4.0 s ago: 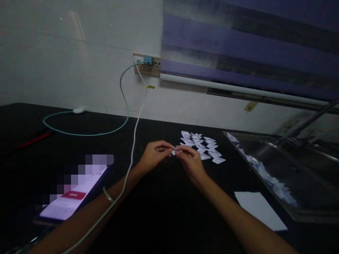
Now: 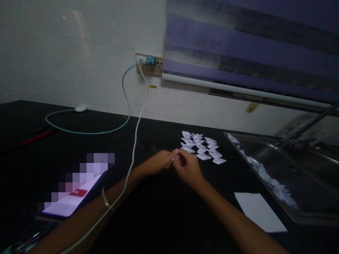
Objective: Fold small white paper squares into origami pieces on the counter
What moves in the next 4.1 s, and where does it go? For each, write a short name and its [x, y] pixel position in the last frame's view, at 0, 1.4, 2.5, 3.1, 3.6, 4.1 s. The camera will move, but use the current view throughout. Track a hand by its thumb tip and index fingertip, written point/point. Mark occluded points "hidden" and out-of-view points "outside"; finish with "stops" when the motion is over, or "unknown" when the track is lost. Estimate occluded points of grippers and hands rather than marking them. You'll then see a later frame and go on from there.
small white paper boat: [173, 159] [172, 157] [173, 157] [175, 148] [173, 148] [173, 152]
left hand: [178, 149]/[171, 166] [176, 150]/[172, 165] [176, 151]/[172, 157] [174, 145]/[169, 150] [172, 143]/[170, 147] [172, 147]/[172, 159]
right hand: [175, 158]/[177, 162] [173, 153]/[174, 159] [175, 154]/[175, 160] [180, 148]/[179, 151] [175, 153]/[176, 155] [177, 151]/[174, 150]

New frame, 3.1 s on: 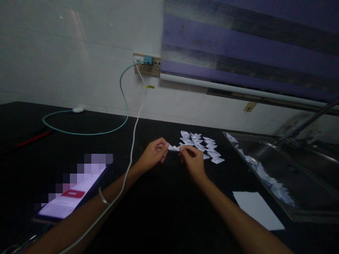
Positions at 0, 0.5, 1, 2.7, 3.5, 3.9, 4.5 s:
small white paper boat: [174, 148] [172, 148] [171, 152] [170, 154] [172, 152] [173, 151] [172, 153]
left hand: [172, 145]/[168, 150] [171, 143]/[169, 147] [171, 146]/[170, 159] [172, 147]/[171, 158] [171, 146]/[170, 161] [172, 148]/[178, 154] [172, 147]/[177, 157]
right hand: [179, 147]/[177, 151] [173, 153]/[174, 155] [176, 151]/[172, 150] [170, 154]/[172, 154] [175, 154]/[171, 150] [176, 152]/[173, 149] [173, 155]/[173, 157]

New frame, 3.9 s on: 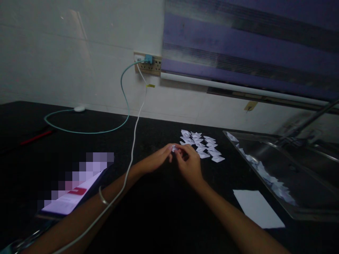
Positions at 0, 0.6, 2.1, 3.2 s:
small white paper boat: [173, 149] [172, 151] [173, 154] [174, 126]
left hand: [173, 146]/[179, 152] [173, 145]/[177, 155] [174, 150]/[172, 160] [176, 150]/[172, 161]
right hand: [177, 150]/[173, 148] [174, 153]/[173, 155] [172, 155]/[172, 157] [176, 126]/[178, 128]

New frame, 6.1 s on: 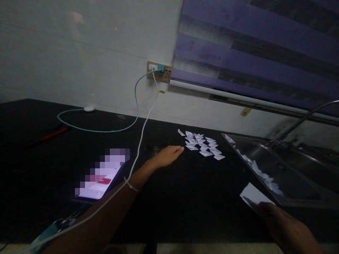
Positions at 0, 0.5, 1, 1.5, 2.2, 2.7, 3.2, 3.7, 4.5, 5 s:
white paper sheet: [256, 198] [256, 198] [239, 170] [181, 150] [181, 149] [182, 145] [182, 143] stops
left hand: [184, 149]/[182, 157] [184, 148]/[181, 157] [181, 141]/[180, 153] [182, 141]/[181, 153] [173, 132]/[180, 147] [181, 141]/[181, 148] [182, 141]/[179, 147] [182, 143]/[179, 147] stops
right hand: [261, 210]/[260, 209] [257, 211]/[260, 213] [250, 161]/[243, 161] [183, 141]/[182, 136] [183, 146]/[181, 145] [189, 138]/[185, 143] [181, 143]/[182, 149] stops

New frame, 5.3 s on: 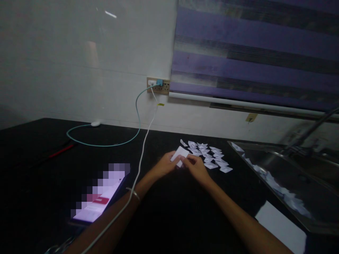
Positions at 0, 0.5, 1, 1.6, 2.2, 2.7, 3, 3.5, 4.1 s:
left hand: [184, 156]/[183, 159] [184, 155]/[181, 166] [182, 154]/[180, 166] [181, 153]/[178, 166] [180, 152]/[179, 161] [179, 149]/[178, 163] [180, 154]/[178, 155] [176, 157]/[176, 155] [178, 158]/[180, 156]
right hand: [180, 157]/[181, 164] [186, 155]/[188, 164] [184, 154]/[184, 164] [182, 157]/[185, 168] [181, 159]/[184, 169] [178, 163]/[184, 173] [180, 162]/[184, 172] [180, 160]/[182, 169] [186, 157]/[185, 155]

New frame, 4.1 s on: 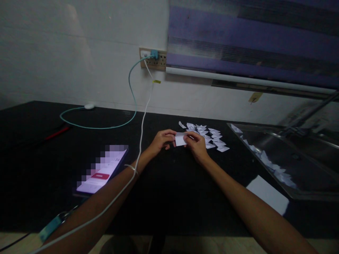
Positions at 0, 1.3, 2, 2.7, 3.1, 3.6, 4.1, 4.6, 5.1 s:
left hand: [176, 138]/[178, 136] [181, 137]/[178, 144] [182, 136]/[176, 141] [179, 135]/[175, 144] [180, 138]/[177, 146] [182, 138]/[178, 150] [182, 141]/[177, 150] [182, 139]/[176, 147] [180, 138]/[176, 143]
right hand: [184, 137]/[183, 135] [184, 137]/[181, 133] [180, 137]/[181, 145] [178, 141]/[180, 146] [178, 139]/[180, 147] [181, 139]/[180, 148] [182, 140]/[181, 145] [180, 141]/[180, 145] [176, 147]/[175, 136]

